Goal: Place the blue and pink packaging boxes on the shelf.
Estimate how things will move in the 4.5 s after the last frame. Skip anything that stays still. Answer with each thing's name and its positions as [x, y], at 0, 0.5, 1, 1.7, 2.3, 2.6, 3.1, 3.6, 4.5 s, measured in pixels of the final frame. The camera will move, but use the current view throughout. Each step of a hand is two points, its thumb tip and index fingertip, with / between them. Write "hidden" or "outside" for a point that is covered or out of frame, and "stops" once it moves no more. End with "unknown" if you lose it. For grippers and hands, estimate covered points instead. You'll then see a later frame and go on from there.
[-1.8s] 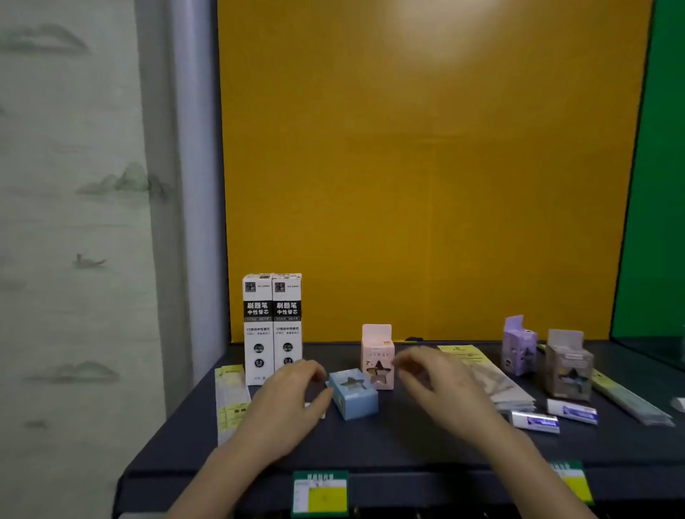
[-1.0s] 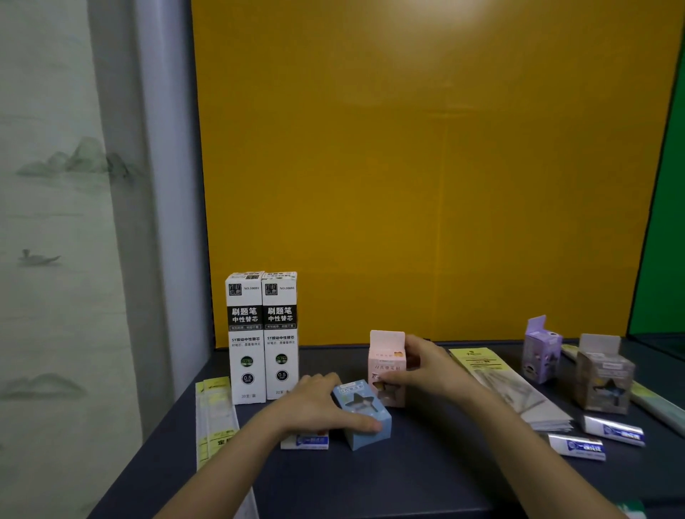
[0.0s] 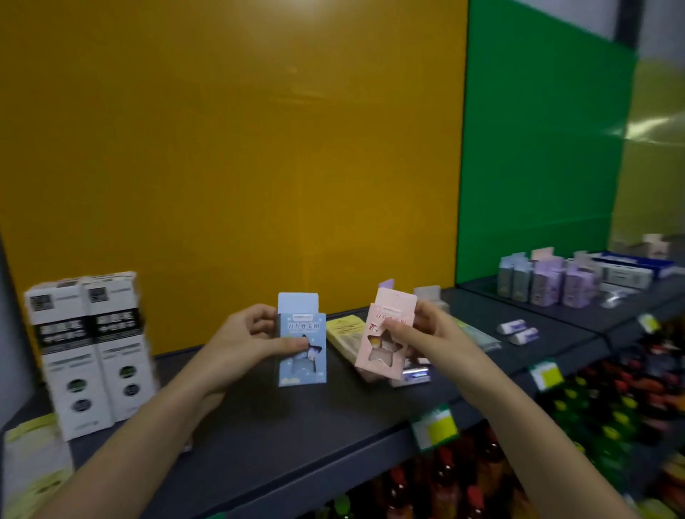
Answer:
blue star-window box: [302, 342] [530, 335] [652, 313] [601, 214] [572, 228] [558, 239] [549, 248] [543, 257] [543, 256]
pink star-window box: [385, 336] [644, 346] outside [658, 230] [588, 220] [571, 223] [563, 238] [558, 260] [549, 265]
left hand: [307, 344]/[295, 321] [536, 338]/[521, 315] [658, 303]/[637, 293] [603, 209]/[584, 200] [569, 229]/[557, 218] [555, 239]/[542, 227] [548, 255]/[533, 241] [540, 266]/[533, 256] [540, 242]/[534, 242]
right hand: [387, 322]/[387, 306] [642, 329]/[630, 310] outside [666, 221]/[660, 213] [595, 214]/[591, 207] [579, 218]/[571, 211] [571, 233]/[563, 226] [567, 255]/[562, 243] [564, 249]/[556, 242]

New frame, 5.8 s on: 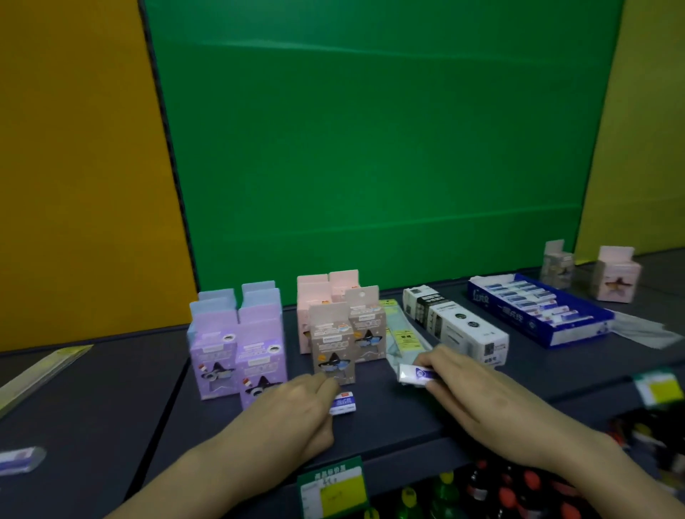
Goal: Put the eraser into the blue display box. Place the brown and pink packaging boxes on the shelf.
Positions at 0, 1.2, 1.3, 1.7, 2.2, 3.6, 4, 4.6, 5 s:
white and blue eraser: [339, 403] [563, 291] [552, 291] [543, 307] [536, 310] hidden hidden hidden hidden
white and blue eraser: [418, 375] [602, 280] [587, 275] [556, 291] [550, 301] hidden hidden hidden hidden
brown star-window box: [557, 265] [557, 265] [557, 265] [557, 265] [557, 265] [557, 265] [555, 268] [568, 225] [525, 264]
pink star-window box: [615, 276] [615, 276] [615, 276] [615, 276] [615, 276] [615, 276] [624, 273] [646, 239] [611, 251]
left hand: [325, 426]/[326, 422] [569, 292]/[558, 283] [559, 291]/[546, 284] [547, 301]/[540, 294] [538, 307]/[534, 301] [583, 260]/[564, 237] [585, 262]/[537, 232] [591, 223]/[573, 210] [557, 261]/[530, 237]
right hand: [418, 378]/[409, 369] [617, 280]/[594, 272] [601, 274]/[579, 266] [565, 287]/[546, 280] [558, 297]/[539, 291] [616, 258]/[608, 216] [623, 282]/[621, 256] [645, 245]/[644, 220] [616, 259]/[607, 224]

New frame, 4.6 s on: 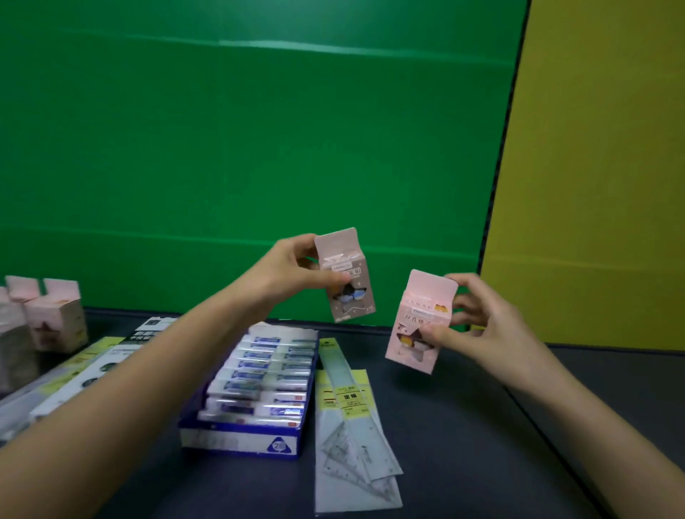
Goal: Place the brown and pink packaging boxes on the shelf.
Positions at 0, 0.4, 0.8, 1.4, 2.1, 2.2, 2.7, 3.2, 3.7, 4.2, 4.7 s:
brown star-window box: [346, 278] [91, 318] outside outside outside outside outside outside outside outside outside
pink star-window box: [421, 323] [183, 332] outside outside outside outside outside outside [4, 286] [18, 298] [26, 296]
left hand: [347, 280]/[346, 257] [85, 323]/[100, 278] outside outside outside outside outside outside outside outside outside/[4, 263]
right hand: [420, 333]/[431, 293] [209, 342]/[221, 283] outside outside outside/[7, 204] outside/[10, 202] outside/[12, 221] outside/[18, 246] [5, 299]/[21, 278] [28, 313]/[21, 296] [26, 279]/[41, 280]

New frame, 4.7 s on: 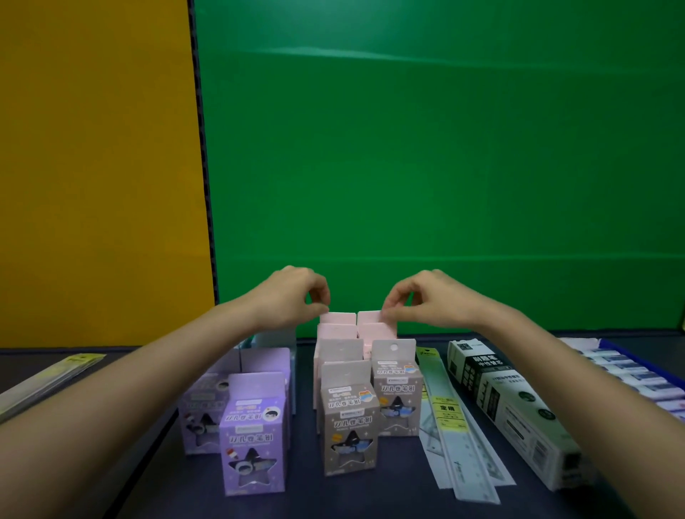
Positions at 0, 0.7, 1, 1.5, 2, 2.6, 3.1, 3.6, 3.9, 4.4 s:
left hand: [328, 303]/[328, 299] [323, 311]/[322, 310] [344, 305]/[338, 307] [333, 322]/[331, 322] [339, 346]/[336, 344] [315, 322]/[315, 323] [224, 318]/[227, 317] [210, 358]/[215, 354] [201, 357]/[204, 356] [212, 333]/[214, 328]
right hand: [381, 315]/[382, 314] [373, 314]/[372, 310] [378, 309]/[378, 308] [375, 327]/[373, 323] [391, 353]/[388, 346] [353, 367]/[351, 352] [330, 379]/[333, 372] [264, 354]/[263, 342] [258, 352]/[261, 347] [273, 328]/[271, 322]

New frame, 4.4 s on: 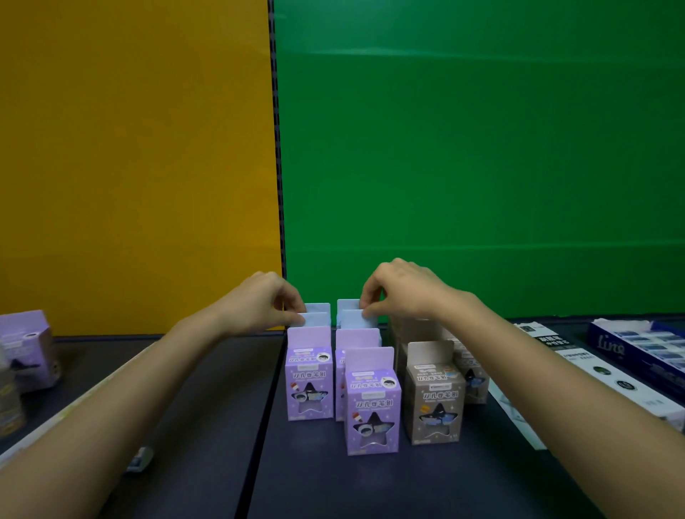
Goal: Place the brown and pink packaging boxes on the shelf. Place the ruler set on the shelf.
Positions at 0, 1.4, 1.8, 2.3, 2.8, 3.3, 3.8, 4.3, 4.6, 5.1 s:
packaged triangle ruler set: [517, 417] [517, 417] [517, 417] [517, 417] [517, 417] [547, 415] [543, 418] [595, 403] [522, 383] outside
packaged straight ruler: [536, 398] [536, 398] [536, 398] [530, 387] [544, 378] outside outside outside outside outside
left hand: [307, 316]/[305, 312] [307, 298]/[304, 293] [347, 273]/[346, 272] [560, 365]/[543, 365] [548, 417]/[524, 411] [609, 437]/[556, 423] [614, 458]/[520, 400] [624, 398]/[607, 391] [551, 392]/[532, 366] outside
right hand: [363, 311]/[357, 306] [354, 297]/[352, 288] [453, 274]/[444, 273] [509, 393]/[543, 399] [547, 390]/[543, 378] [655, 359]/[653, 364] [670, 366]/[658, 370] outside/[673, 366] [666, 361]/[642, 364] [346, 489]/[331, 473]

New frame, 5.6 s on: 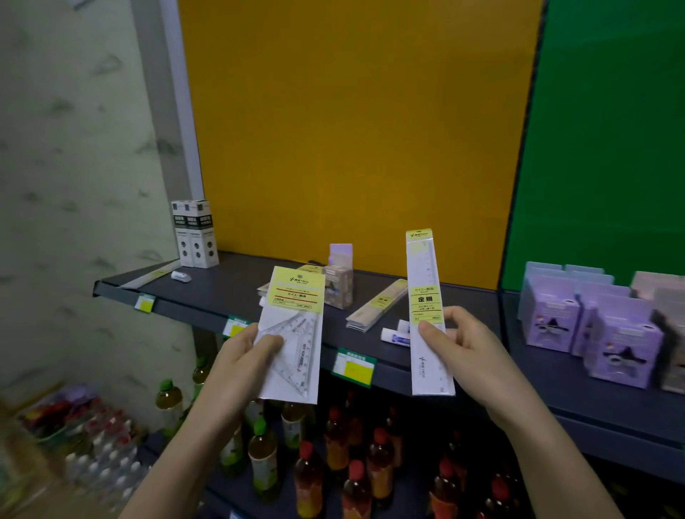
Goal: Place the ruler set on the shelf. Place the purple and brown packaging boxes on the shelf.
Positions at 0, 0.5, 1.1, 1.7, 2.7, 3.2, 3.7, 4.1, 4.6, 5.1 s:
packaged triangle ruler set: [291, 334] [273, 271] [298, 276] [304, 287] [312, 284] stops
packaged straight ruler: [427, 310] [393, 272] [377, 276] [373, 277] [377, 307] stops
purple star-window box: [340, 258] [340, 258] [340, 258] [340, 258] [340, 258] [337, 265] [355, 242] [438, 274] [542, 327] [555, 326]
brown star-window box: [338, 285] [338, 285] [338, 285] [338, 285] [338, 285] [335, 279] [386, 272] [488, 316] outside outside
left hand: [280, 336]/[294, 337] [259, 265]/[269, 270] [284, 266]/[282, 277] [289, 273]/[265, 279] [316, 249]/[314, 236] [338, 266]/[339, 255] [350, 243]/[355, 226] [433, 273]/[438, 247] [552, 328]/[536, 295] [565, 328]/[548, 295]
right hand: [418, 320]/[414, 317] [394, 272]/[391, 273] [376, 280]/[378, 278] [372, 279]/[373, 287] [351, 278]/[368, 255] [322, 280]/[336, 262] [375, 259]/[395, 252] [477, 305]/[503, 289] outside outside

